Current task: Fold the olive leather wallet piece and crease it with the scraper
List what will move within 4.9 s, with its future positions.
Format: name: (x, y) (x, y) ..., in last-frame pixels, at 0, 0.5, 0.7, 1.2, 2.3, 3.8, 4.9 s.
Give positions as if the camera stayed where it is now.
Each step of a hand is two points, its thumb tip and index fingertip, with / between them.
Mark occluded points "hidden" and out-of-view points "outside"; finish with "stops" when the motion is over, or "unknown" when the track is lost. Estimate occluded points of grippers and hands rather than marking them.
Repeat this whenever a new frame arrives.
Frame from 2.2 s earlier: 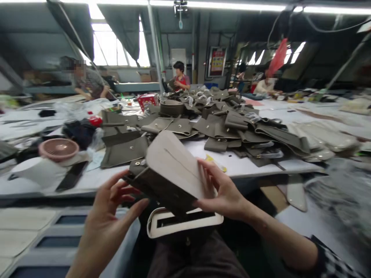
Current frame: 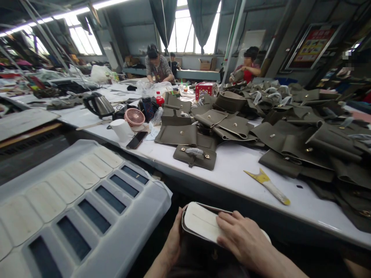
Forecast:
olive bag insert with cream base: (217, 227) (220, 226) (221, 227) (221, 228) (225, 233) (231, 234) (230, 232)
olive bag shell with white rim: (213, 243) (216, 243) (218, 244) (219, 245) (221, 251) hidden (222, 250)
right hand: (224, 233)/(221, 229) (209, 228)/(201, 221) (204, 229)/(192, 218) (201, 231)/(190, 218) (197, 230)/(190, 224) (200, 238)/(194, 224) (201, 229)/(191, 218)

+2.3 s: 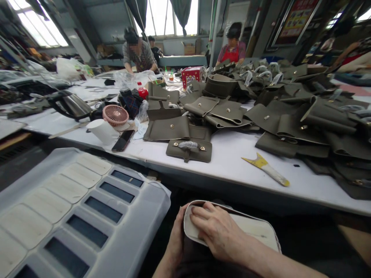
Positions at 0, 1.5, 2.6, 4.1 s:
olive bag insert with cream base: (231, 230) (236, 230) (235, 229) (241, 231)
right hand: (201, 232)/(192, 227) (205, 241)/(196, 226) (204, 230)/(192, 220) (237, 213)/(230, 205)

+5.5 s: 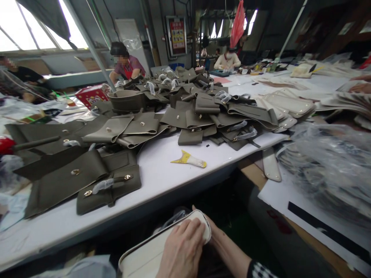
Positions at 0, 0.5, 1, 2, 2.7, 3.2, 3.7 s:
olive bag insert with cream base: (164, 249) (164, 249) (162, 251) (173, 247) (167, 255) (162, 249) (164, 245)
olive bag shell with white rim: hidden hidden (169, 264) (175, 262) (170, 270) (164, 263) (167, 255)
left hand: (201, 240)/(209, 226) (202, 239)/(209, 225) (192, 231)/(202, 225) (192, 212)/(200, 214) (174, 227)/(183, 209) (176, 231)/(184, 216) (175, 241)/(186, 220)

